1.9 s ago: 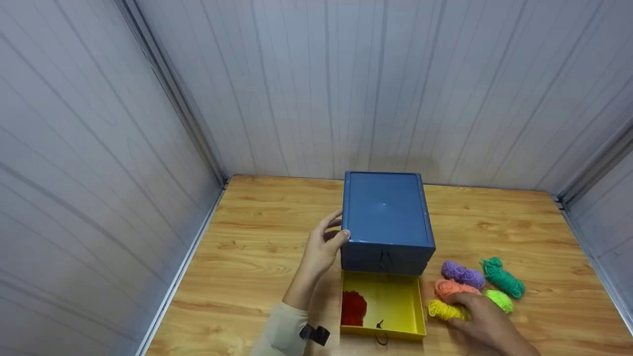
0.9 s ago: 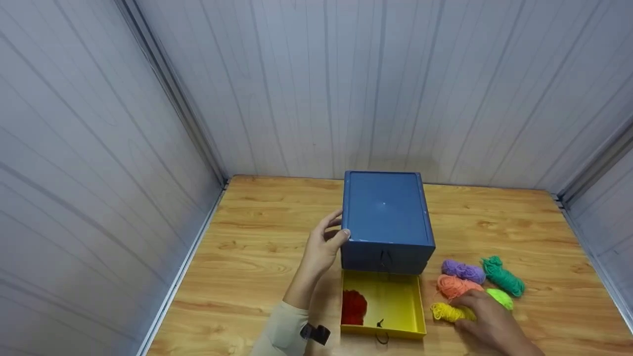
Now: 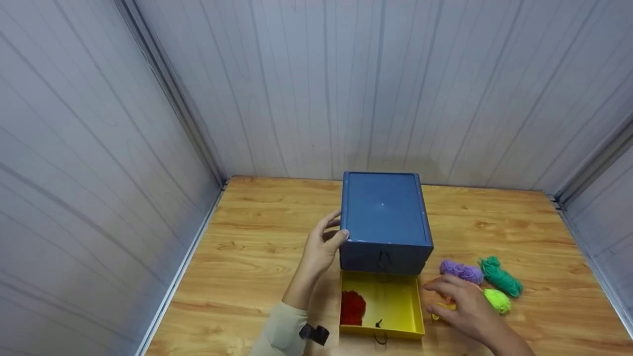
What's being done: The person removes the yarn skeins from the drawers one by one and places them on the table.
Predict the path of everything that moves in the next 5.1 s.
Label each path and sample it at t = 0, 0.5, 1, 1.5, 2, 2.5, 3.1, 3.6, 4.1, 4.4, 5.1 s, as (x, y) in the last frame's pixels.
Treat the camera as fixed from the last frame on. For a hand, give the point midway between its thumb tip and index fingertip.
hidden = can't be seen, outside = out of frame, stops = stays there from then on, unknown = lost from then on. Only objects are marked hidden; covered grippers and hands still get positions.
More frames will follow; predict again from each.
red yarn skein: (352, 308) (352, 308) (352, 308) (352, 308) (352, 308) (356, 308) (357, 309) (359, 309) (365, 308) (372, 308) (392, 302)
right hand: (420, 297) (389, 302) (368, 305) (354, 302) (349, 304) (352, 303) (355, 305) (357, 303) (365, 302) (372, 301) (395, 298)

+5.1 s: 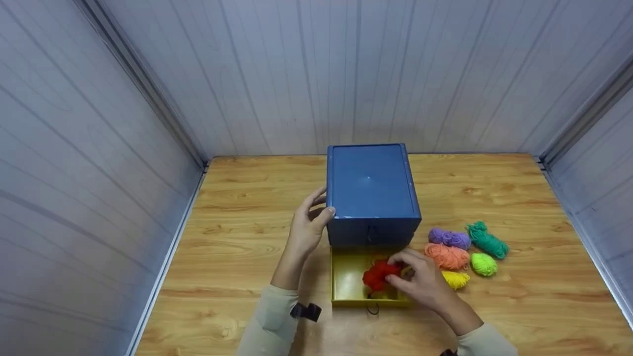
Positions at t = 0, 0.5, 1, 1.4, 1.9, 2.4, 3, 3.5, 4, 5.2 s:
red yarn skein: (382, 275) (397, 269) (417, 263) (432, 262) (455, 267) (479, 278) (488, 287) stops
right hand: (385, 270) (401, 266) (421, 260) (436, 259) (461, 264) (486, 274) (497, 283) (495, 282) (491, 275) (413, 287)

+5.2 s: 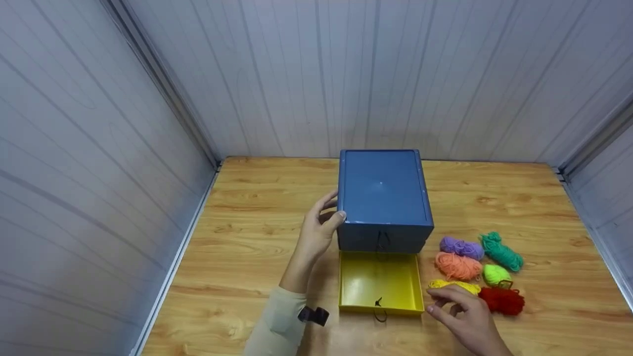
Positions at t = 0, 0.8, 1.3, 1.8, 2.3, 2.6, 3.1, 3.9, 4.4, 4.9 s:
yellow plastic drawer: (381, 283) (381, 283) (381, 283) (381, 283) (381, 283) (381, 278) (383, 271) (380, 261) (380, 259) (380, 255)
right hand: (423, 296) (399, 314) (385, 327) (376, 324) (377, 318) (377, 309) (378, 294) (376, 275) (375, 268) (374, 262)

